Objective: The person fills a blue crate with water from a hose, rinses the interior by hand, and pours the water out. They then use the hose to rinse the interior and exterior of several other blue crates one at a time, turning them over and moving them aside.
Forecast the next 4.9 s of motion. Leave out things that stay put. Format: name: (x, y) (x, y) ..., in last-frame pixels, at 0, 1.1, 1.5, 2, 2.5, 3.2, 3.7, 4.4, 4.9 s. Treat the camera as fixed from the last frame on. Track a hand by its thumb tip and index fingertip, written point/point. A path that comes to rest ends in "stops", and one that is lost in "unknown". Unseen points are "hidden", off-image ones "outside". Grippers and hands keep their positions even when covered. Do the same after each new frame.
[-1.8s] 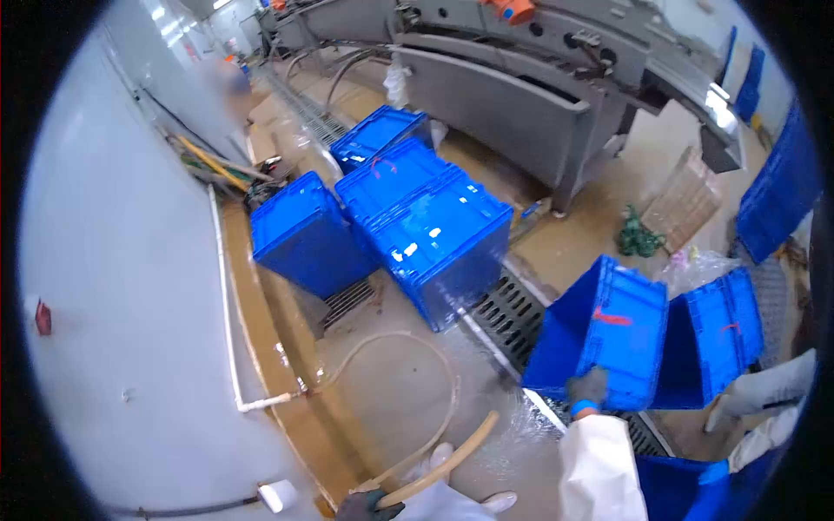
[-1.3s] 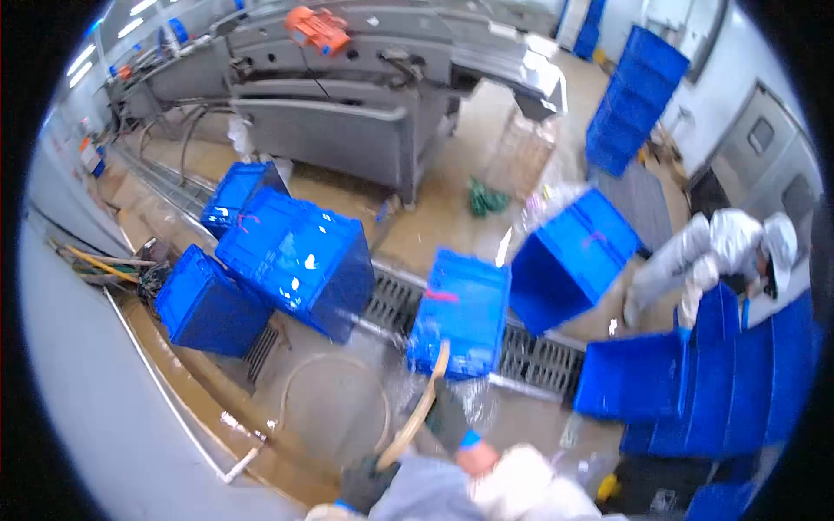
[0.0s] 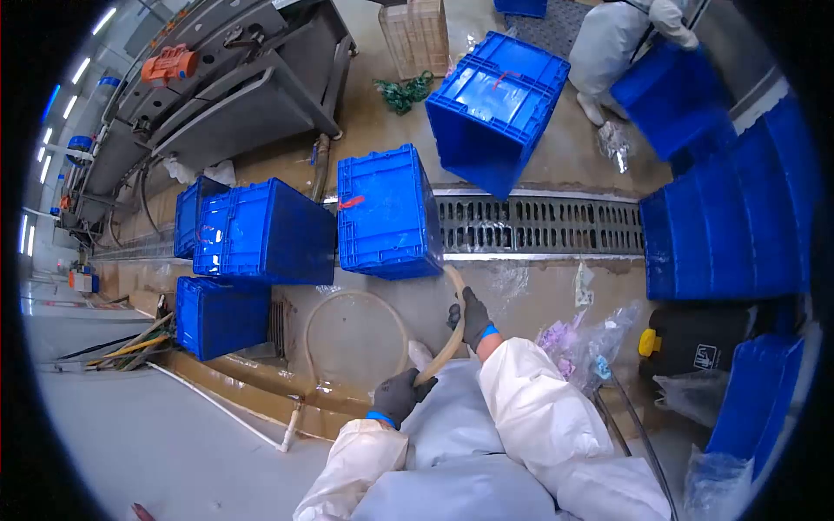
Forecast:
beige rubber hose: (450, 346) (387, 357) (357, 316) (350, 231) (389, 149) (391, 146) (371, 166) (297, 279) (309, 321)
blue crate with red ribbon: (388, 214) (388, 214) (388, 214) (388, 214) (388, 214) (388, 214) (388, 214) (391, 205) (409, 242)
left hand: (434, 380)/(417, 382) (364, 390)/(355, 389) (333, 359)/(330, 360) (333, 284)/(335, 276) (365, 177)/(365, 187) (368, 161)/(367, 171) (355, 192)/(352, 195) (293, 322)/(292, 328) (302, 357)/(301, 359)
right hand: (467, 285)/(454, 295) (404, 302)/(397, 310) (368, 257)/(364, 272) (345, 155)/(349, 163) (383, 114)/(387, 122) (393, 129)/(397, 132) (365, 133)/(366, 139) (337, 242)/(351, 219) (396, 256)/(406, 240)

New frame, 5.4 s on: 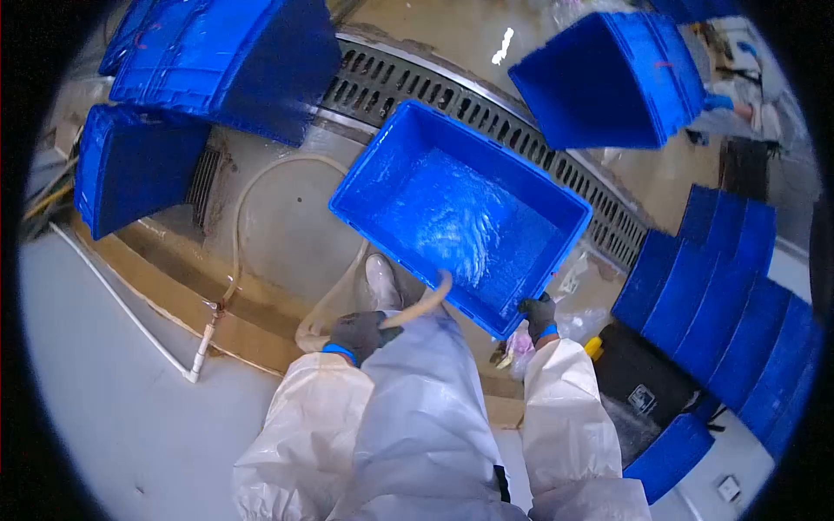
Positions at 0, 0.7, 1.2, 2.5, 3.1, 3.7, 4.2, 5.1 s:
beige rubber hose: (420, 307) (484, 310) (497, 317) (397, 265) (305, 298) (445, 278) (458, 280) (425, 252)
blue crate with red ribbon: (459, 219) (456, 228) (458, 228) (528, 208) (424, 244) (523, 201) (506, 241) (578, 245)
left hand: (402, 333)/(383, 327) (471, 332)/(450, 331) (485, 335)/(464, 331) (371, 315)/(363, 296) (295, 340)/(284, 331) (421, 316)/(412, 300) (454, 295)/(440, 292) (410, 282)/(389, 273)
right hand: (524, 299)/(525, 288) (516, 310)/(519, 296) (519, 308)/(521, 297) (508, 275)/(528, 262) (388, 331)/(388, 310) (555, 252)/(571, 219) (564, 310)/(569, 288) (604, 289)/(618, 266)

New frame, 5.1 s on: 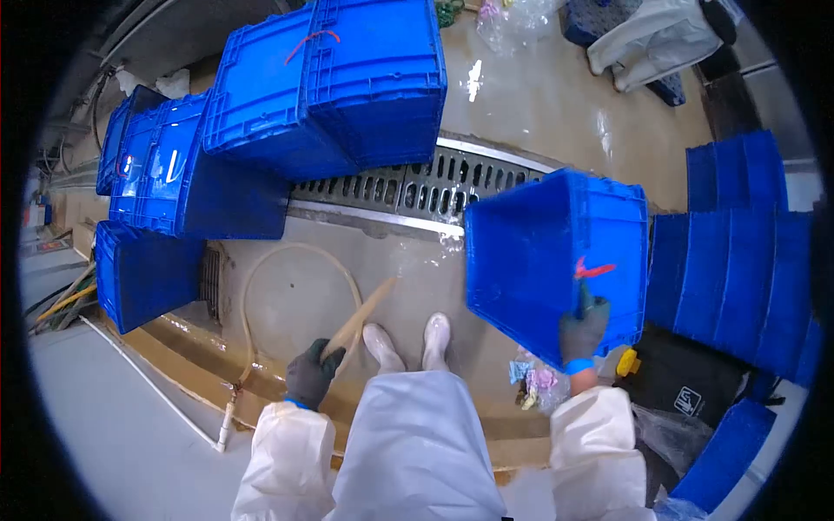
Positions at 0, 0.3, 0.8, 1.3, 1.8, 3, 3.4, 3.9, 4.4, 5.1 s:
beige rubber hose: (354, 322) (342, 324) (322, 316) (347, 275) (345, 284) (276, 352) (304, 368) (342, 364) (418, 363) (445, 348)
blue crate with red ribbon: (556, 267) (536, 291) (558, 281) (624, 252) (640, 239) stops
blue crate with thin red tie: (378, 78) (378, 78) (378, 78) (378, 78) (371, 64) (439, 243) (433, 271) (433, 303) (440, 306) (435, 312)
left hand: (340, 352)/(327, 346) (320, 367)/(311, 362) (299, 363)/(290, 360) (328, 324)/(314, 325) (337, 336)/(323, 338) (264, 405)/(260, 397) (290, 421)/(286, 412) (334, 392)/(322, 384) (405, 381)/(394, 377) (428, 377)/(414, 373)
right hand: (574, 314)/(584, 282) (490, 358)/(495, 327) (514, 337)/(524, 310) (650, 265)/(669, 254) (394, 85)/(387, 54) (365, 297)/(386, 255) (460, 321)/(477, 291) (485, 374)/(499, 350) (497, 374)/(508, 355) (484, 371)/(494, 350)

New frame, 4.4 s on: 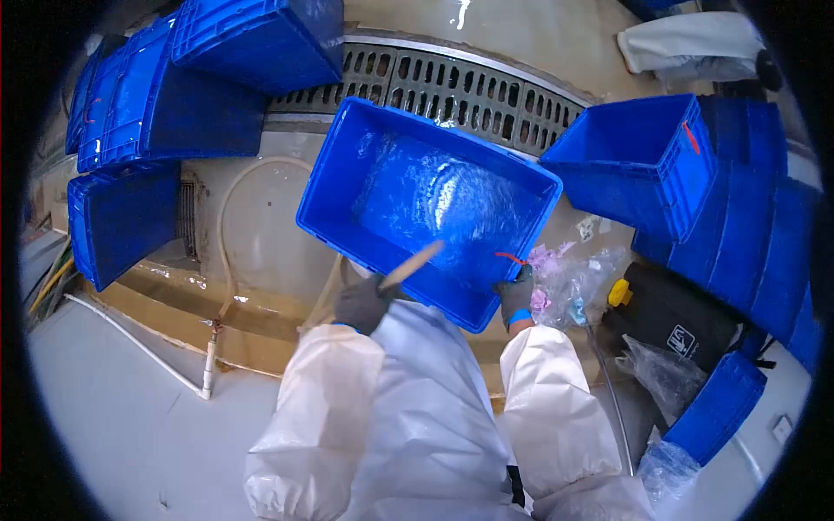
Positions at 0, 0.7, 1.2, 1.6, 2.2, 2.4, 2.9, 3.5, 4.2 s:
beige rubber hose: (409, 266) (442, 242) (309, 253) (226, 253) (261, 328) (295, 378) (517, 433) (598, 311) (473, 213)
blue crate with thin red tie: (430, 211) (427, 213) (446, 162) (432, 203) (434, 222) stops
left hand: (396, 287)/(383, 284) (424, 277)/(406, 274) (294, 303)/(287, 304) (218, 312)/(228, 320) (254, 410)/(248, 402) (289, 454)/(281, 436) (462, 500)/(436, 474) (547, 411)/(533, 376) (419, 361)/(398, 327)
right hand: (496, 283)/(508, 261) (485, 274)/(496, 251) (510, 188)/(511, 165) (434, 304)/(428, 286) (261, 270)/(267, 272) (287, 285)/(287, 289) (576, 330)/(557, 327) (604, 177)/(594, 184) (400, 64)/(402, 88)

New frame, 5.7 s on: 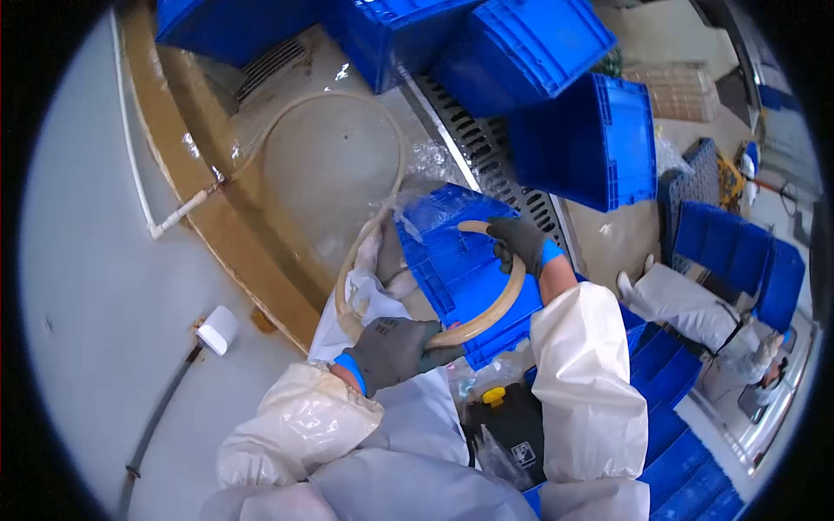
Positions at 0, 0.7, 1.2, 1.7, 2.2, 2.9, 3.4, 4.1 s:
beige rubber hose: (503, 305) (525, 423) (494, 434) (496, 423) (478, 420) (479, 405) (485, 335) (433, 317)
blue crate with thin red tie: (469, 271) (469, 271) (469, 271) (469, 271) (469, 271) (469, 271) (477, 285) (512, 260)
left hand: (461, 355)/(434, 348) (502, 441)/(486, 424) (488, 450)/(482, 433) (491, 446)/(488, 430) (481, 445)/(476, 430) (483, 434)/(478, 419) (429, 387)/(418, 379) (374, 379)/(356, 368)
right hand: (487, 226)/(483, 224) (559, 373)/(556, 358) (523, 406)/(521, 392) (522, 397)/(525, 386) (497, 390)/(501, 380) (504, 375)/(500, 366) (466, 343)/(480, 334) (528, 298)/(530, 293)

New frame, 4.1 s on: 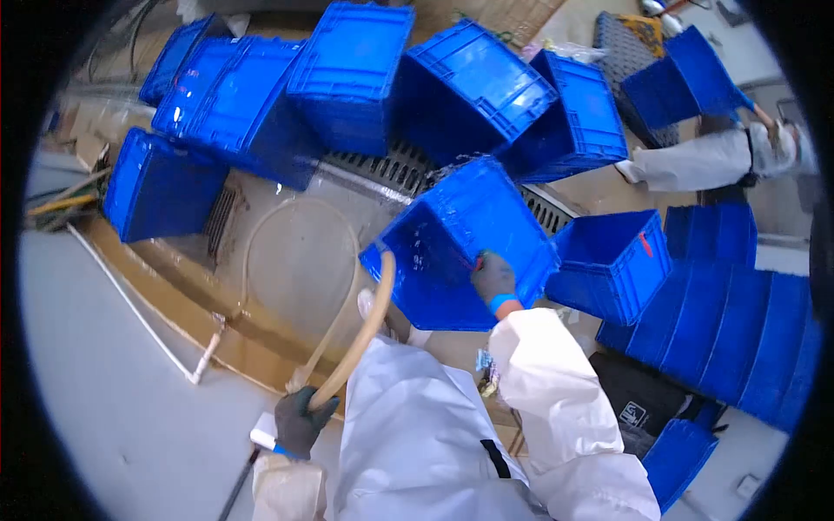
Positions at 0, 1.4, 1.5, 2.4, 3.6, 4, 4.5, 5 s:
beige rubber hose: (366, 332) (377, 295) (366, 295) (355, 263) (422, 264) (407, 276) (367, 288) (410, 303)
blue crate with thin red tie: (461, 247) (514, 266) (516, 276) (487, 299) (614, 285) (604, 287) stops
plain blue crate: (472, 94) (472, 94) (472, 94) (472, 94) (472, 94) (467, 92) (464, 140) (448, 245)
left hand: (335, 403)/(321, 400) (360, 326)/(343, 330) (345, 327)/(327, 330) (325, 295)/(313, 300) (412, 297)/(392, 307) (393, 325)/(376, 331) (351, 342)/(336, 347) (381, 328)/(366, 327)
right hand: (480, 269)/(480, 264) (517, 299)/(520, 294) (493, 306)/(497, 301) (451, 322)/(452, 319) (623, 284)/(638, 282) (500, 135)/(518, 109) (463, 179)/(474, 159) (488, 317)/(494, 301)

